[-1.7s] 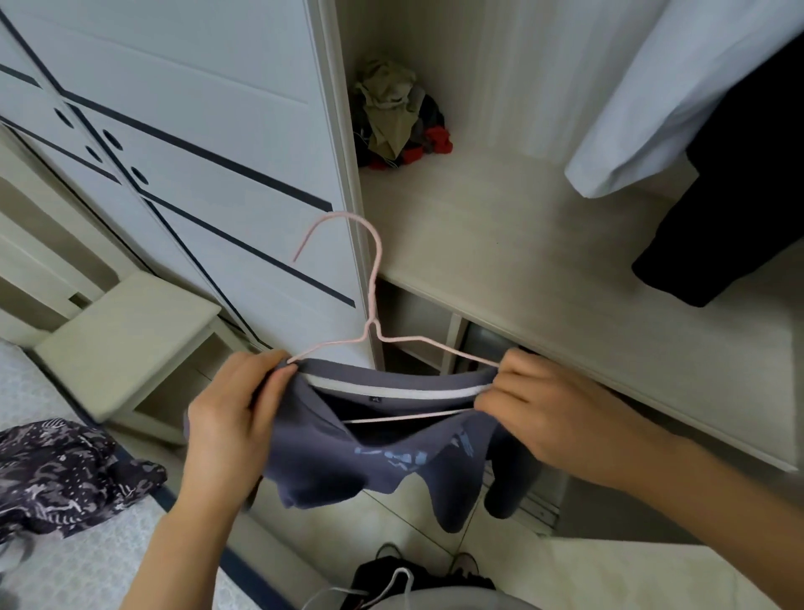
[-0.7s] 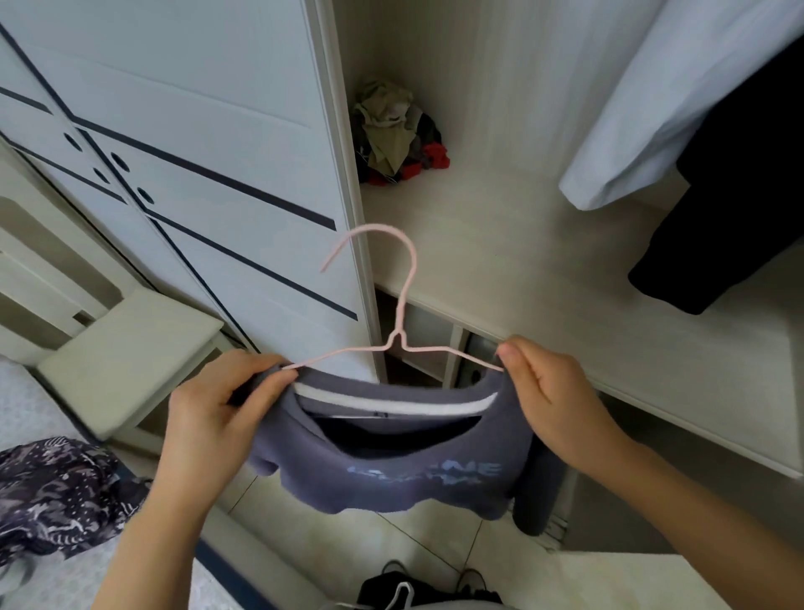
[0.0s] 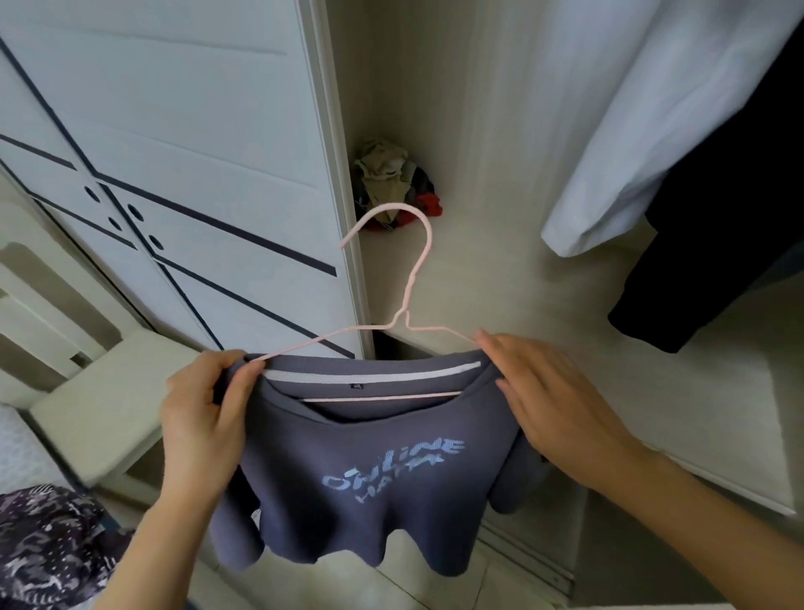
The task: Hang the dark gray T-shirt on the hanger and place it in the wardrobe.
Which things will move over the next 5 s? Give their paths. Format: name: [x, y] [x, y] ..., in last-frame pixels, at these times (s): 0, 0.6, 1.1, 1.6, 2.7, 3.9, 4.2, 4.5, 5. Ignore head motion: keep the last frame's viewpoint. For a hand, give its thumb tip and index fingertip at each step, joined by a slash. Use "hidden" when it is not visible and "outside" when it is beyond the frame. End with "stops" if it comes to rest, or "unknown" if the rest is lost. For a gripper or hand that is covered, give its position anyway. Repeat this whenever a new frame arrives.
dark gray T-shirt: [374, 475] [436, 457] [562, 431] [629, 392] outside outside outside outside outside
pink wire hanger: [403, 317] [450, 269] [612, 159] [694, 40] hidden hidden hidden hidden hidden
left hand: [255, 358]/[254, 372] [289, 293]/[294, 297] [390, 204]/[399, 210] [479, 127]/[473, 118] outside outside outside outside outside
right hand: [503, 378]/[477, 329] [556, 357]/[529, 357] [739, 317]/[668, 307] outside/[722, 193] unknown

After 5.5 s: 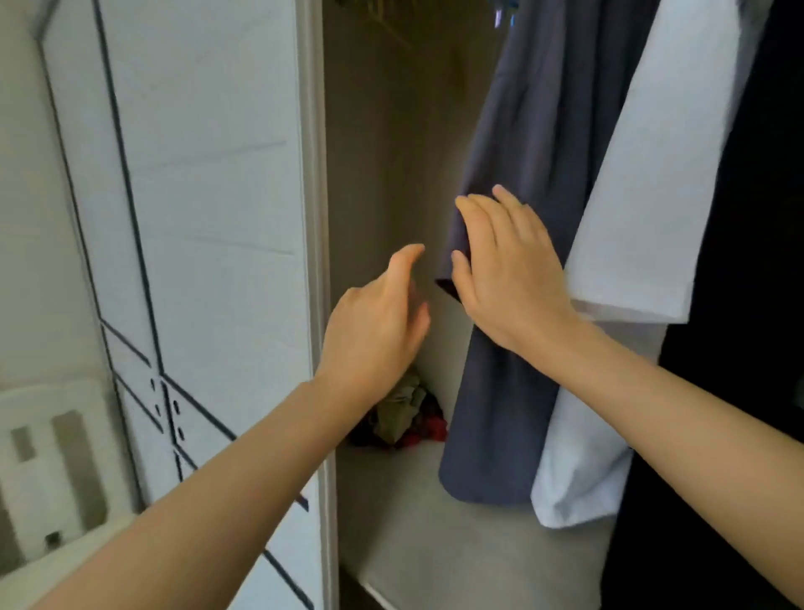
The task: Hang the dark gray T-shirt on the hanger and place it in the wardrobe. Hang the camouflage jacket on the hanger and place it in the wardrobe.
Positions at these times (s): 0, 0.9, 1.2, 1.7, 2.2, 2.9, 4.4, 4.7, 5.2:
left hand: [427, 299]/[421, 241] outside outside outside outside outside outside outside outside
right hand: [461, 251]/[469, 203] outside outside outside outside outside outside outside outside

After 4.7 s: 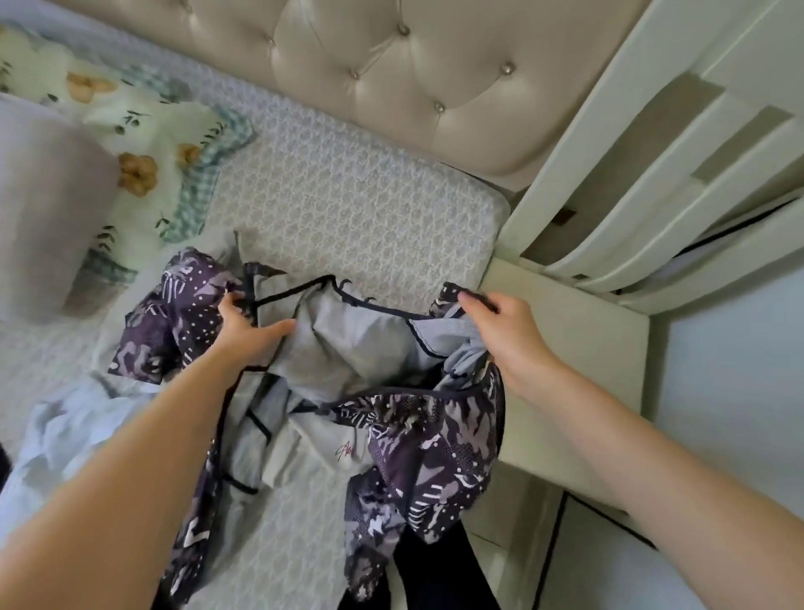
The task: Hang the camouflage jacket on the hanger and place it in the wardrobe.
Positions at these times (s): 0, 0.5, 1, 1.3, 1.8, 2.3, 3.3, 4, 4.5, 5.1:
camouflage jacket: [339, 390] [393, 343] [466, 279] [630, 167] hidden hidden hidden hidden hidden hidden
left hand: [293, 320]/[230, 295] [360, 264]/[346, 277] [418, 38]/[407, 60] outside unknown
right hand: [459, 292]/[455, 317] [529, 278]/[522, 193] [645, 203]/[647, 218] outside unknown

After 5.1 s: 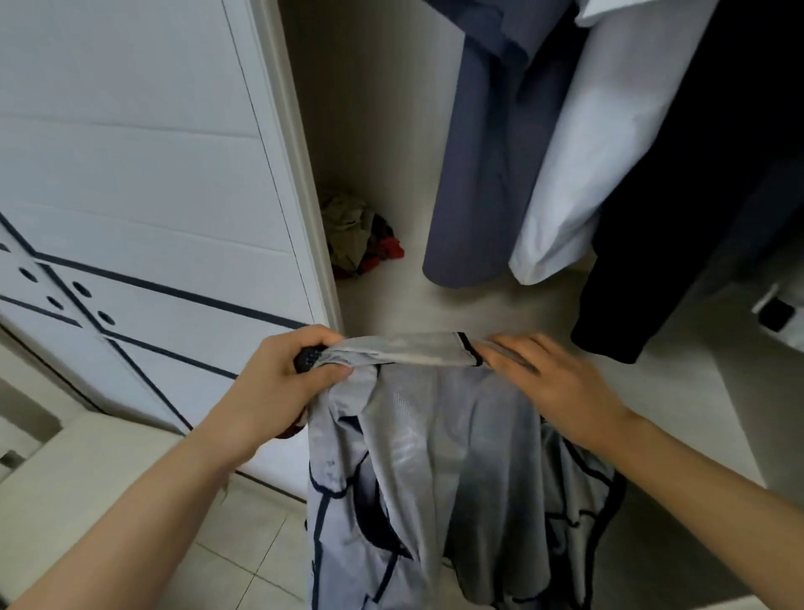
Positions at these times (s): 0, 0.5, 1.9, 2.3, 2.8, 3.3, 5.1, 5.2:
camouflage jacket: [440, 478] [477, 373] outside outside outside outside [405, 73] [411, 99]
left hand: [347, 361]/[357, 352] [464, 212]/[470, 205] outside outside outside outside outside outside
right hand: [523, 380]/[482, 340] [539, 315]/[550, 312] outside outside outside outside unknown

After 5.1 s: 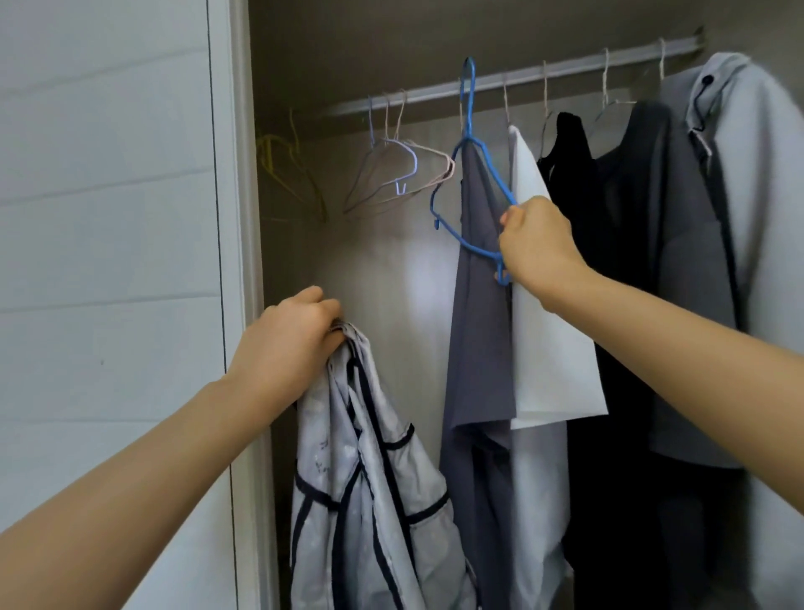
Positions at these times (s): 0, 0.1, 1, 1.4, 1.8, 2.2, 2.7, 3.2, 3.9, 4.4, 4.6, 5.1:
camouflage jacket: [371, 484] [376, 501] outside outside outside outside outside outside outside outside outside outside
blue hanger: hidden [470, 164] [596, 317] [639, 582] [659, 590] outside outside outside [656, 603] [613, 606] [611, 600] outside
left hand: [342, 322]/[334, 317] [345, 334]/[334, 325] [384, 481]/[369, 517] [385, 523]/[390, 547] [344, 556]/[338, 585] [317, 594]/outside outside outside outside outside outside outside

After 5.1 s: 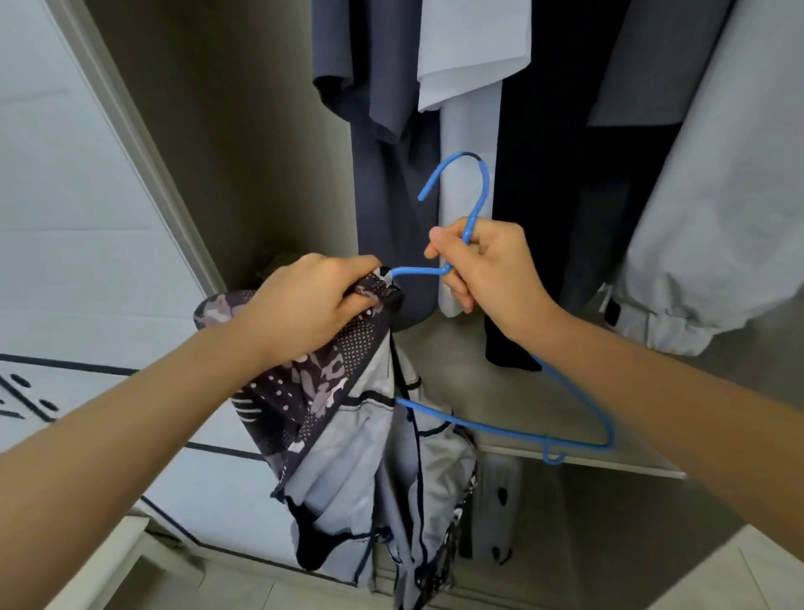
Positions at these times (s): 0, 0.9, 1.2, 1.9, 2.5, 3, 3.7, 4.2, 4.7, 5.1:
camouflage jacket: [358, 421] [302, 430] [293, 446] [323, 453] [312, 457] [334, 463] [385, 460] [367, 449] [377, 442] [393, 444]
blue hanger: [455, 267] [365, 187] [326, 216] [324, 314] [263, 282] [313, 301] [351, 314] [359, 279] [368, 266] [356, 276]
left hand: [374, 292]/[369, 294] [303, 232]/[275, 259] [267, 269]/[248, 285] [249, 342]/[248, 345] [190, 330]/[211, 325] [169, 353]/[197, 321] [149, 346]/[192, 356] [276, 405]/[302, 351] [245, 323]/[243, 320] [331, 329]/[318, 303]
right hand: [438, 231]/[434, 258] [388, 407]/[404, 394] [407, 384]/[424, 397] [428, 313]/[465, 332] [417, 330]/[434, 343] [375, 327]/[343, 312] [407, 320]/[382, 294] [418, 306]/[407, 290] [425, 302]/[412, 301] [420, 308]/[406, 294]

